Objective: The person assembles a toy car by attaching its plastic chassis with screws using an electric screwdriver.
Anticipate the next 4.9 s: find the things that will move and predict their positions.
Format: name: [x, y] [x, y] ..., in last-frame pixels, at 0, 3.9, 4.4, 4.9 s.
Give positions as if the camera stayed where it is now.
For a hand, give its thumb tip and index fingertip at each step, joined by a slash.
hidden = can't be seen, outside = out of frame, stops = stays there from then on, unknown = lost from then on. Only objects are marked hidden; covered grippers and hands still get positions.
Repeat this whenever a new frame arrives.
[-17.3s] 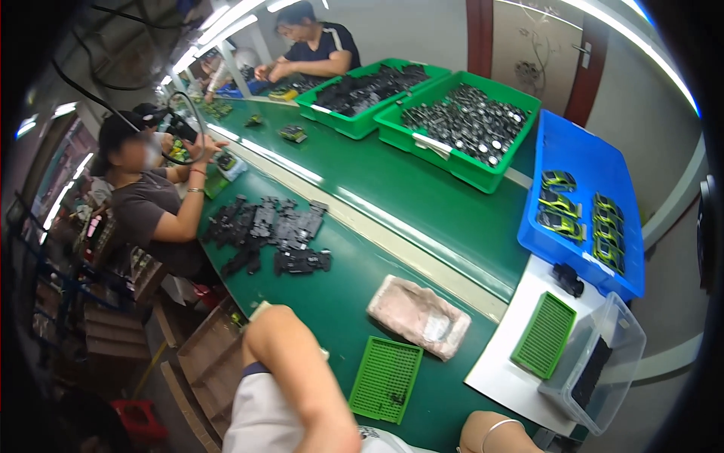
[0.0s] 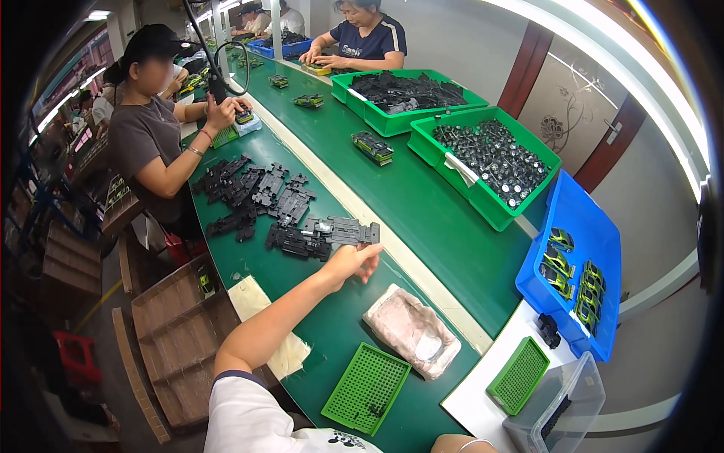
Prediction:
green and black toy car: [372, 147] [372, 147] [409, 160] [423, 175]
black plastic chassis plate: [345, 232] hidden [293, 237] [293, 237]
left hand: [382, 246]/[375, 261] [373, 173]/[379, 159] [403, 169]/[397, 157] [401, 180]/[396, 166]

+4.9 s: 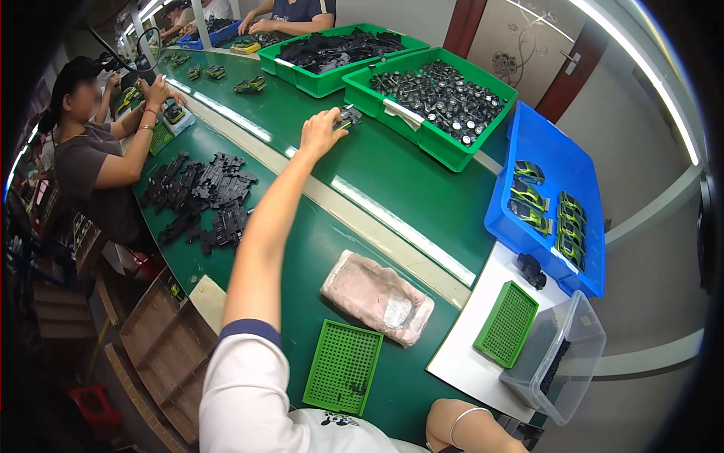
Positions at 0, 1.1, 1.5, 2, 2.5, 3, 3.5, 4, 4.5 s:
green and black toy car: [344, 119] [394, 288] stops
black electric screwdriver: hidden [517, 362] [521, 365] [527, 365] [515, 361] [461, 344] [456, 335] [497, 336] [495, 297]
left hand: [348, 134]/[339, 121] [377, 300]/[409, 288] [389, 312]/[416, 306] [389, 308]/[415, 301] [389, 311]/[416, 305] [371, 292]/[394, 276] [376, 292]/[387, 270] [369, 293]/[382, 277] [371, 297]/[381, 279]

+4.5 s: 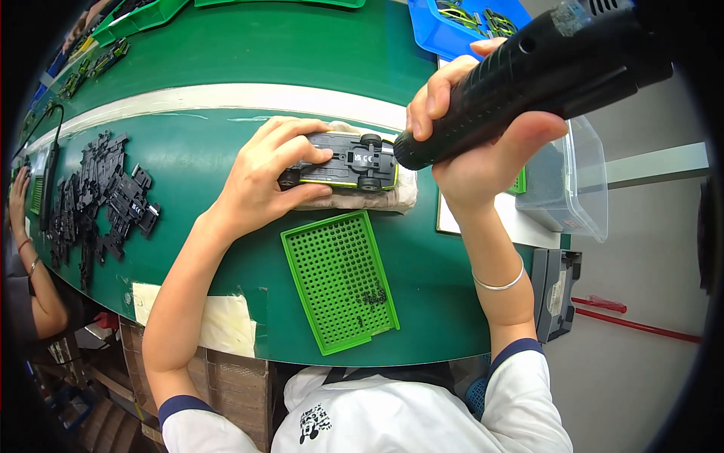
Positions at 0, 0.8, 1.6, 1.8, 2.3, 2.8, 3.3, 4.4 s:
green and black toy car: [338, 162] [340, 160] [327, 158] [329, 156] [331, 154] [333, 161] [324, 168] [336, 170]
black electric screwdriver: [526, 88] [486, 153] [471, 150] [465, 156] [488, 166] [284, 10] [257, 6] [663, 160]
left hand: [322, 187]/[320, 156] [325, 186]/[323, 152] [286, 189]/[274, 145] [289, 185]/[276, 149] [286, 182]/[272, 154] [290, 187]/[272, 157] [285, 193]/[263, 164] [292, 199]/[282, 136]
right hand: [574, 144]/[463, 39] [553, 276]/[412, 112] [544, 265]/[406, 113] [545, 274]/[411, 118] [633, 295]/[488, 7] outside [250, 24]/[237, 23] unknown

